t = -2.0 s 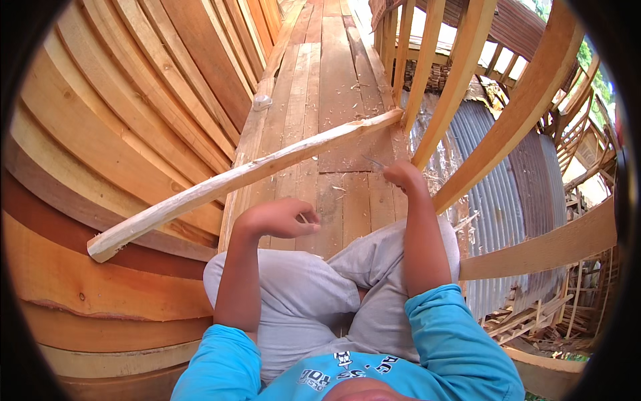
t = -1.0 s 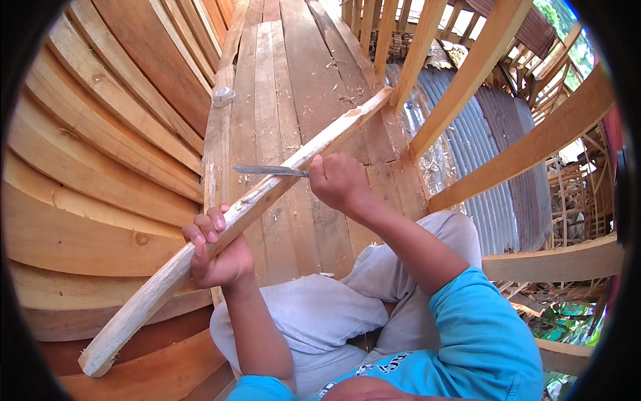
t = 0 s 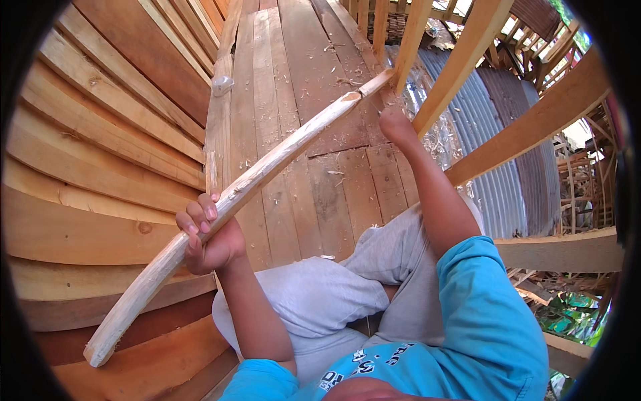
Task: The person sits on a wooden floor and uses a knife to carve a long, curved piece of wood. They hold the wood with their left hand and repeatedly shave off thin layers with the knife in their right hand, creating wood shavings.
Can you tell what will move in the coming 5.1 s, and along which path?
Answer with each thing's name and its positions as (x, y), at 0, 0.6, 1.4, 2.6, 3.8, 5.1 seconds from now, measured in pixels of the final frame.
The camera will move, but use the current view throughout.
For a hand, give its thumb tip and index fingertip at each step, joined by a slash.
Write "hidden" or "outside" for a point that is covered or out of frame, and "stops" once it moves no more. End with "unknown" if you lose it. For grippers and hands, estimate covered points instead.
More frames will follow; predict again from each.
long pale wooden stick: (260, 174) (264, 174) (240, 186) (241, 178) (228, 189) (236, 187)
knife with dark handle: (384, 104) (428, 133) (282, 195) (210, 171) (332, 151) (350, 246)
left hand: (192, 241)/(193, 234) (175, 267)/(175, 253) (167, 242)/(171, 238) (165, 217)/(175, 222) (196, 213)/(188, 200) (186, 218)/(189, 213)
right hand: (381, 112)/(383, 120) (350, 105)/(354, 124) (311, 139)/(319, 161) (337, 120)/(340, 139) (355, 118)/(356, 134) (335, 123)/(346, 143)

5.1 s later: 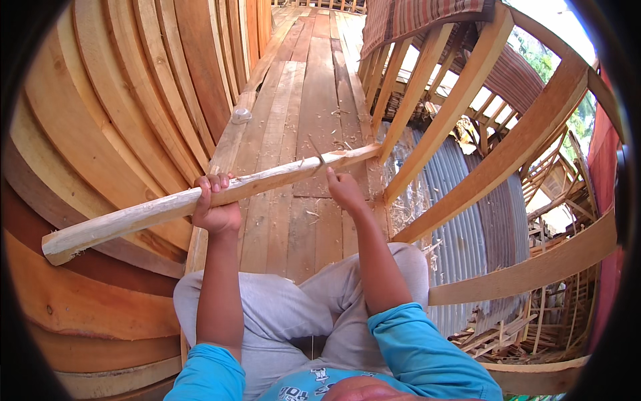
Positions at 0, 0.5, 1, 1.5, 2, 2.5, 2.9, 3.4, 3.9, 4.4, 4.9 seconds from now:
long pale wooden stick: (245, 185) (248, 189) (266, 191) (264, 190) (259, 186) (250, 186) (239, 182) (226, 160) (229, 161) stops
knife with dark handle: (324, 164) (336, 161) (356, 168) (355, 163) (394, 196) (320, 220) (304, 204) (299, 200) (294, 197) stops
left hand: (204, 188)/(206, 187) (212, 207)/(206, 198) (236, 214)/(225, 201) (230, 217)/(220, 204) (224, 205)/(214, 197) (222, 201)/(213, 194) (222, 182)/(211, 177) (224, 154)/(214, 150) (224, 158)/(215, 151) (230, 155)/(217, 149) (226, 158)/(214, 156)
right hand: (330, 169)/(334, 189) (332, 167)/(336, 184) (335, 164)/(337, 183) (329, 166)/(335, 182) (389, 196)/(398, 206) (326, 229)/(327, 226) (318, 213)/(321, 208) (289, 182)/(290, 178) (298, 180)/(297, 176) (355, 190)/(355, 189) (321, 186)/(319, 182)

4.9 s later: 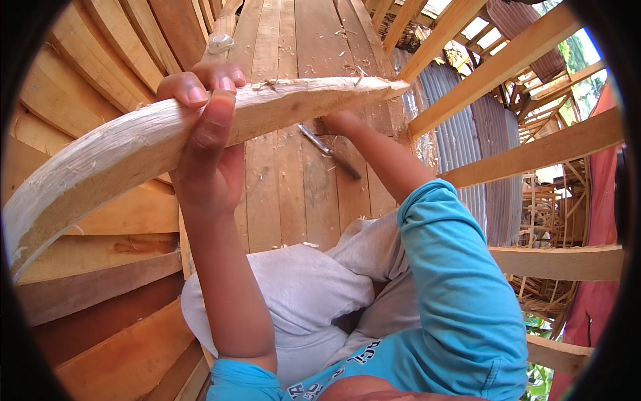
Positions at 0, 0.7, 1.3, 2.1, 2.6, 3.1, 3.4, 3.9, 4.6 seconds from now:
long pale wooden stick: (240, 112) (254, 111) (255, 112) (246, 115) (248, 112) (246, 114) (247, 114) (241, 117) (253, 115)
left hand: (224, 106)/(196, 107) (227, 108)/(200, 108) (215, 111)/(192, 112) (211, 114)/(191, 113) (215, 119)/(192, 115) (211, 117)/(192, 117) (213, 113)/(191, 110) (220, 114)/(199, 110) (224, 108)/(199, 112)
right hand: (328, 119)/(325, 114) (396, 145)/(394, 121) (343, 141)/(334, 119) (244, 131)/(243, 131) (213, 116)/(214, 116) (255, 117)/(255, 118) (252, 143)/(253, 143) (256, 167)/(256, 168) (304, 183)/(304, 182)

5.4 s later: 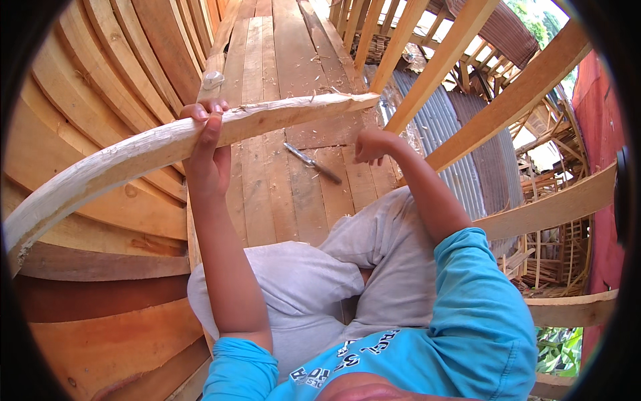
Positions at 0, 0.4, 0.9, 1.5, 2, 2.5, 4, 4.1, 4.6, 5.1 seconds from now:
long pale wooden stick: (228, 126) (244, 121) (238, 125) (249, 142) (250, 142) (245, 142) (242, 148) (245, 147) (252, 146) (253, 145)
knife with dark handle: (311, 163) (325, 165) (356, 102) (301, 127) (307, 126) (353, 111) (328, 113) (320, 120) (303, 113) (324, 122)
left hand: (216, 121)/(201, 119) (217, 121)/(203, 119) (207, 117)/(182, 117) (179, 150)/(188, 159) (180, 151)/(188, 162) (186, 149)/(193, 157) (188, 159)/(193, 165) (186, 160)/(192, 166) (185, 161)/(189, 169) (194, 161)/(198, 169)
right hand: (357, 158)/(363, 157) (328, 170)/(335, 169) (360, 119)/(364, 120) (318, 118)/(319, 143) (322, 120)/(324, 141) (358, 110)/(356, 129) (333, 111)/(327, 127) (326, 114)/(320, 135) (307, 111)/(324, 142) (319, 110)/(335, 136)

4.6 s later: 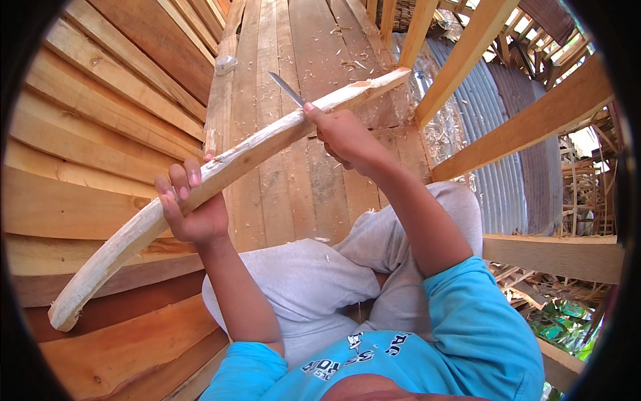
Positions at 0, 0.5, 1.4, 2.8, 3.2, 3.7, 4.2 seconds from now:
knife with dark handle: (304, 106) (331, 115) (349, 78) (325, 108) (338, 104) stops
left hand: (163, 194)/(172, 198) (168, 198)/(177, 200) (164, 195)/(173, 198) (169, 210)/(174, 214) (169, 214)/(174, 219) stops
right hand: (310, 102)/(334, 138) (326, 99)/(347, 130) (350, 76)/(374, 112) (332, 107)/(341, 128) (333, 112)/(339, 130) stops

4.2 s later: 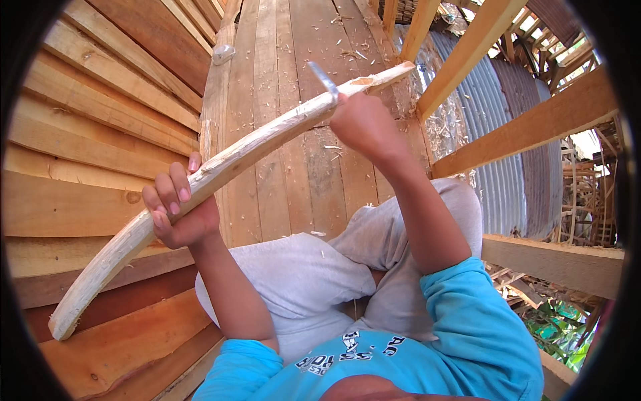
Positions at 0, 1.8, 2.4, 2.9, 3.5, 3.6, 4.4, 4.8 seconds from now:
long pale wooden stick: (230, 162) (236, 158) (235, 163) (227, 169) (224, 172) (225, 170) (222, 170) (252, 152)
knife with dark handle: (337, 95) (314, 116) (311, 111) (307, 111) (303, 112) (302, 111) (312, 90) (462, 80)
right hand: (328, 106)/(336, 123) (324, 114)/(333, 133) (316, 112)/(327, 141) (311, 106)/(340, 133) (306, 108)/(338, 138) (306, 110)/(339, 138) (318, 85)/(352, 124) (451, 82)/(477, 113)

